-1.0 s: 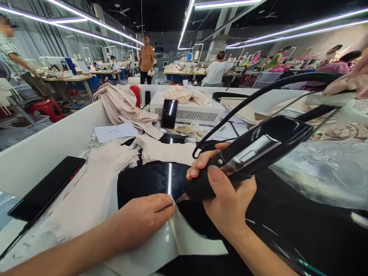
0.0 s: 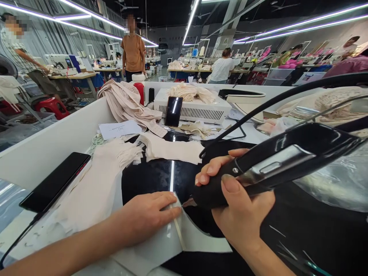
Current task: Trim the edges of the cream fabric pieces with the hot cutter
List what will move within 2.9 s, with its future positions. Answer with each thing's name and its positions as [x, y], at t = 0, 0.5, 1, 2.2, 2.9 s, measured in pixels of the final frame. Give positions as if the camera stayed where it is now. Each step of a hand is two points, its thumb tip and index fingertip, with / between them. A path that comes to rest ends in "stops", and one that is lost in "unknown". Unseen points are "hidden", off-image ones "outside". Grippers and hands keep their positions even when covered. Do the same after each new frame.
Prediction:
black hot cutter: [273, 163] [302, 172] [293, 178] hidden outside
cream fabric piece: [173, 239] [171, 240] [173, 242] [185, 239] [168, 229]
left hand: [172, 212]/[179, 209] [173, 213]/[182, 212] [173, 221]/[182, 222] [182, 239]/[194, 238] [182, 248]/[199, 248]
right hand: [219, 168]/[232, 156] [242, 175]/[250, 157] [230, 182]/[240, 163] [323, 240]/[314, 200] [306, 242]/[311, 209]

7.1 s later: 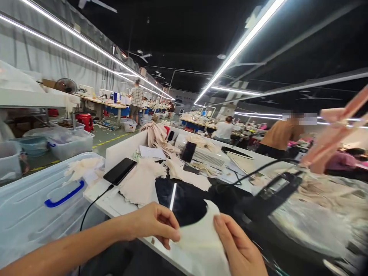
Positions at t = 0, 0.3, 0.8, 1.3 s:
cream fabric piece: [201, 244] [217, 257] [216, 252] [214, 249]
left hand: [187, 243]/[176, 236] [190, 255]/[182, 239] [209, 239]/[188, 228] [211, 242]/[191, 230]

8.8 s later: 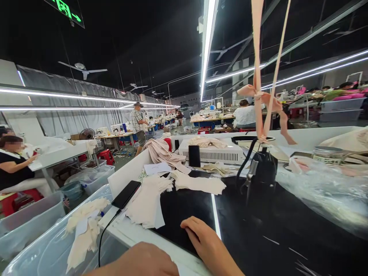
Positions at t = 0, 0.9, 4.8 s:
left hand: outside [153, 196]/[150, 190] [204, 243]/[207, 245]

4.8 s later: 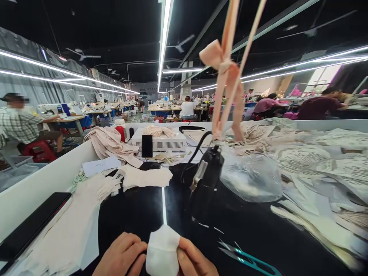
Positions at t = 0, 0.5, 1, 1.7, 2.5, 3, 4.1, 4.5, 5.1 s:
cream fabric piece: [163, 251] [160, 262] [158, 275] outside outside outside outside outside outside

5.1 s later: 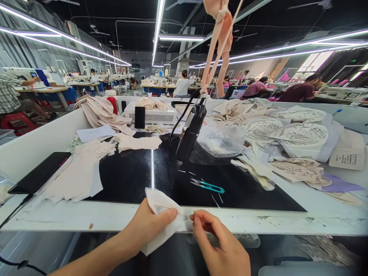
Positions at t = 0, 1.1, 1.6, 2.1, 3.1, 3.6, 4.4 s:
cream fabric piece: [163, 217] [165, 217] [167, 216] [168, 216] [171, 219] [167, 216] [169, 227]
left hand: [180, 212]/[177, 214] [180, 216]/[178, 217] [182, 221]/[181, 223] [179, 225]/[180, 229] [187, 228]/[177, 226] [185, 224]/[174, 226] [189, 224]/[180, 223]
right hand: [196, 216]/[193, 215] [190, 224]/[184, 218] [189, 224]/[184, 223] [188, 219]/[183, 227] [193, 229]/[187, 226] [199, 228]/[196, 234] [193, 227]/[186, 224]

